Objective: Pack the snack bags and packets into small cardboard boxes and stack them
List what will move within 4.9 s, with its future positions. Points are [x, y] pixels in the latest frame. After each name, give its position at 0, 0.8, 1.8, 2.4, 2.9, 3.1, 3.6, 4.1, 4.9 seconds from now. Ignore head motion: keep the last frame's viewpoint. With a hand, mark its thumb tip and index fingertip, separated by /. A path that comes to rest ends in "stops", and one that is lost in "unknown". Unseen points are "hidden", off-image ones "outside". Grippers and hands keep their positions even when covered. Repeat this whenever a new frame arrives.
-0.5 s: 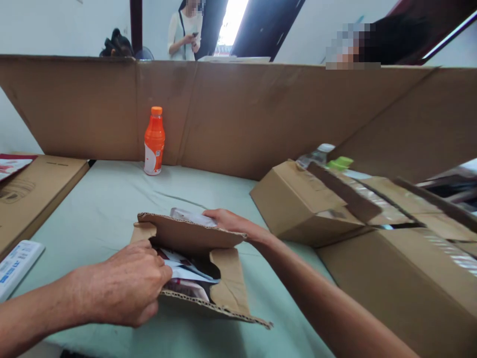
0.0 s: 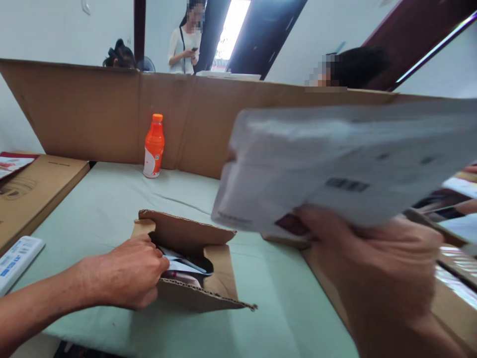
small cardboard box with notched flaps: [190, 266] [190, 268] [181, 261] [179, 261] [179, 261] [172, 254] [311, 266] [316, 260] [347, 274]
white packet with red squares: [335, 169] [185, 237] [174, 251] hidden hidden hidden hidden hidden hidden
left hand: [145, 280]/[151, 282] [158, 279]/[154, 261] [128, 269]/[141, 240] [134, 255]/[141, 224] [136, 255]/[152, 241] [138, 249]/[150, 235] [172, 280]/[179, 264] [160, 281]/[167, 269] [203, 285]/[193, 254]
right hand: [292, 209]/[286, 214] [219, 244]/[214, 260] [222, 249]/[205, 248] [209, 274]/[193, 244] [203, 304]/[185, 253] [208, 305]/[182, 255] [339, 294]/[348, 272] [344, 280]/[364, 280] [192, 199]/[192, 200]

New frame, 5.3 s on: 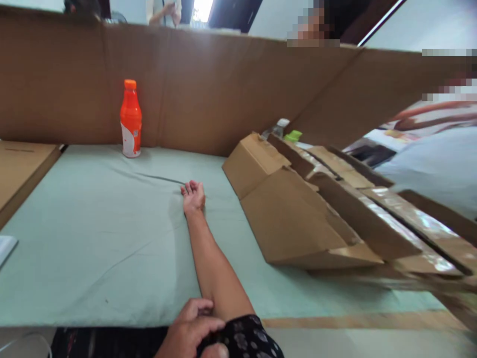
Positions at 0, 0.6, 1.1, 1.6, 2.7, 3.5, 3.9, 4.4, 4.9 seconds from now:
left hand: [227, 357]/[231, 330] [210, 349]/[230, 330] [210, 334]/[229, 315] outside [232, 349]/outside [245, 345]/[260, 339] [240, 338]/[256, 331] [230, 323]/[251, 324] [236, 330]/[252, 320]
right hand: [197, 178]/[194, 177] [222, 191]/[209, 183] [224, 192]/[211, 183] [224, 193]/[213, 184] [226, 197]/[220, 185] [229, 199]/[221, 187] [228, 198]/[219, 187] [228, 196]/[217, 186] [226, 195]/[215, 185]

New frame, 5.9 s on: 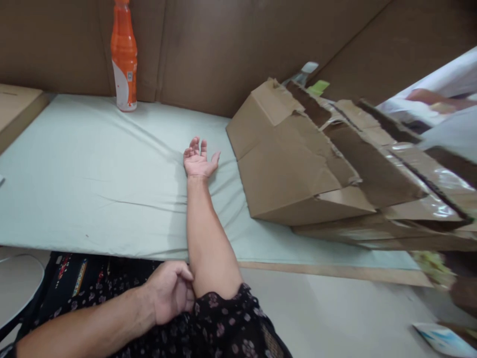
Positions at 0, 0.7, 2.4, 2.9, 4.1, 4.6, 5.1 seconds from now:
small cardboard box with notched flaps: [294, 174] [294, 174] [294, 174] [276, 171] [168, 217] [168, 202] [165, 185]
bunch of pink and white snack packets: hidden hidden hidden hidden [151, 200] [162, 168] outside
right hand: [217, 151]/[206, 141] [215, 150]/[204, 142] [185, 113]/[185, 115] [283, 155]/[285, 168] [176, 200]/[166, 205] [200, 151]/[189, 175] unknown

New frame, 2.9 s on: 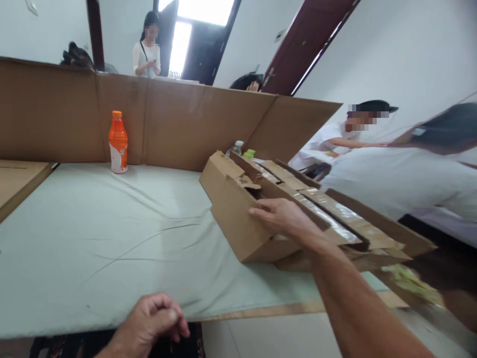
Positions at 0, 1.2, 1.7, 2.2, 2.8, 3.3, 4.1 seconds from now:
small cardboard box with notched flaps: [250, 221] [171, 273] [168, 256] [163, 238] stops
bunch of pink and white snack packets: hidden [154, 256] [164, 229] [159, 134] [84, 219] [93, 218] [109, 215]
left hand: [179, 307]/[178, 323] [129, 283]/[108, 220] [122, 272]/[105, 218] [82, 233]/[24, 162] [73, 226]/[54, 195] [83, 222]/[80, 210] [95, 213]/[94, 211]
right hand: [248, 210]/[253, 219] [177, 255]/[169, 261] [190, 216]/[185, 234] [184, 135]/[192, 159] [100, 204]/[101, 211] [103, 202]/[99, 207] [135, 184]/[134, 181]

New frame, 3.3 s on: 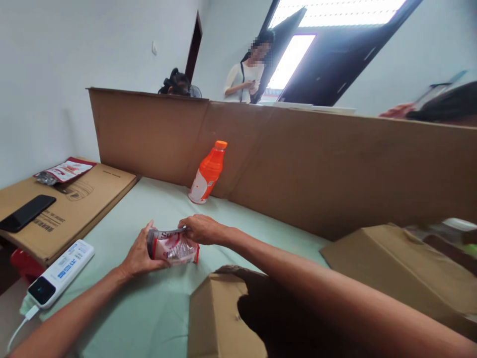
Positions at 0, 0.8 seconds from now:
bunch of pink and white snack packets: [173, 247] [186, 247]
left hand: [162, 246]/[160, 229] [173, 239]/[170, 233]
right hand: [189, 233]/[180, 235] [249, 235]/[237, 224]

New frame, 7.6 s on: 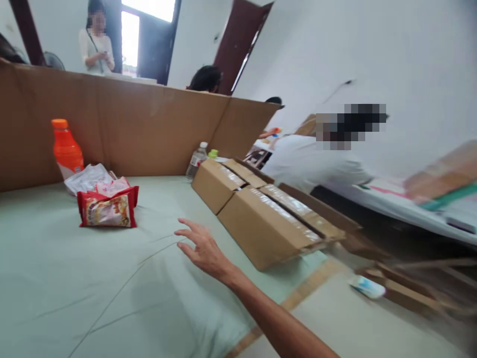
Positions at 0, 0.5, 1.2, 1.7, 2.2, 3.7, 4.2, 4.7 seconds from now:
small taped cardboard box: [268, 227] [262, 228] [163, 342] [165, 335] [159, 311] outside stops
small cardboard box with clear tape: [218, 184] [218, 184] [218, 184] [218, 184] [218, 184] [218, 184] [206, 226] [182, 304]
red snack bag bunched with white packets: hidden hidden [161, 351] [153, 348] hidden [133, 187] stops
right hand: [182, 240]/[174, 233] [270, 213]/[271, 220] outside/[182, 351] [174, 323]/[171, 352] unknown

